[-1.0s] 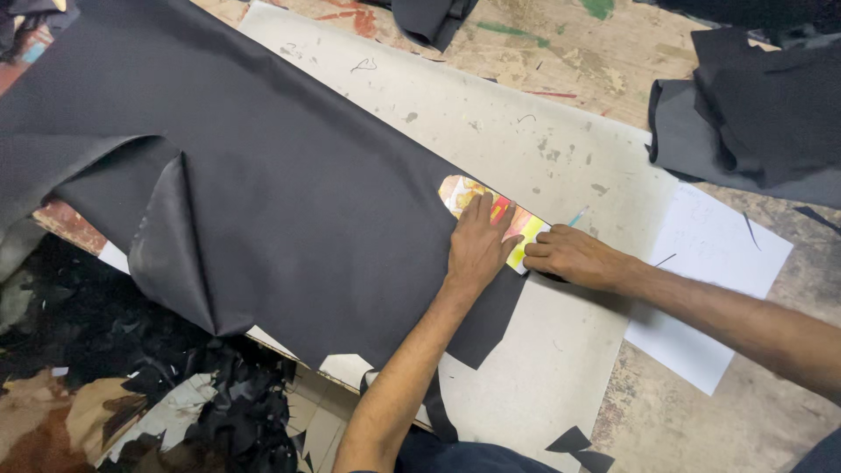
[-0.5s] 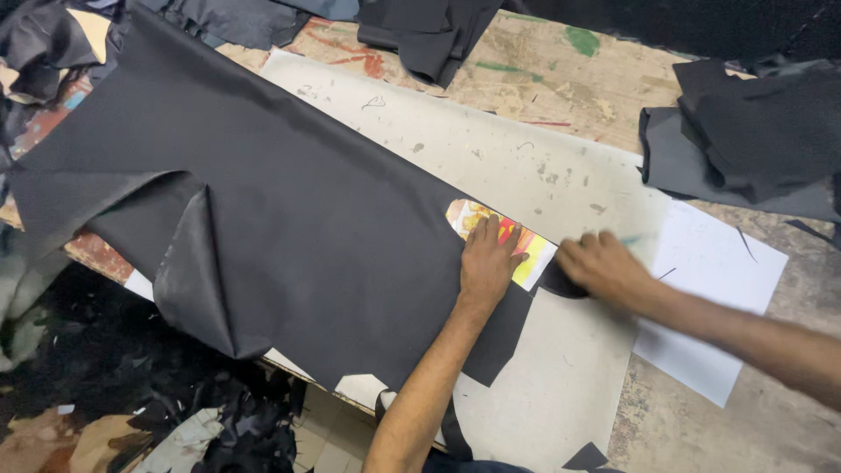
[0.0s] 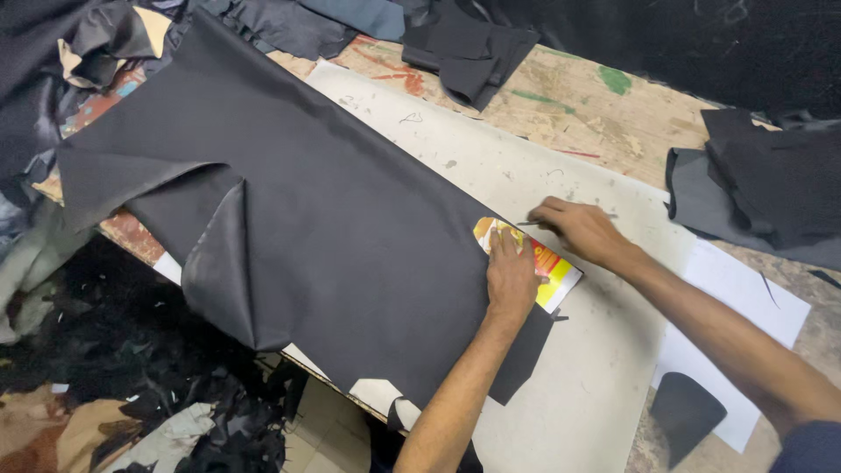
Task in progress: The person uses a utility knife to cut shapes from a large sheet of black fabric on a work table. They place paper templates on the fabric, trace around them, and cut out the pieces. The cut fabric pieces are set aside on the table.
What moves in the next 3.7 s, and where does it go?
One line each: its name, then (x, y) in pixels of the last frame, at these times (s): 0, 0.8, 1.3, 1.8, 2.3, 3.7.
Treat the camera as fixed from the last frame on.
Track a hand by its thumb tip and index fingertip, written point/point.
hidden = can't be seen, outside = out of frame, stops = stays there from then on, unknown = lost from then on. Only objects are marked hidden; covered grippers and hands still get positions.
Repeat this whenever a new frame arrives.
utility knife with light blue handle: (568, 219) (501, 178) (545, 213) hidden hidden (690, 307)
yellow and red paper template: (532, 261) (532, 261) (532, 261) (532, 261) (532, 261) (646, 291)
small rounded black fabric piece: (686, 413) (694, 347) (694, 347) (694, 347) (694, 347) hidden
left hand: (547, 282)/(526, 239) (551, 287)/(510, 232) (551, 284)/(506, 232) (548, 284)/(507, 230) (548, 282)/(505, 225) (478, 270)/(477, 239)
right hand: (555, 230)/(537, 217) (493, 225)/(485, 221) (515, 226)/(506, 215) (547, 250)/(534, 234) (608, 296)/(596, 280) (683, 319)/(693, 311)

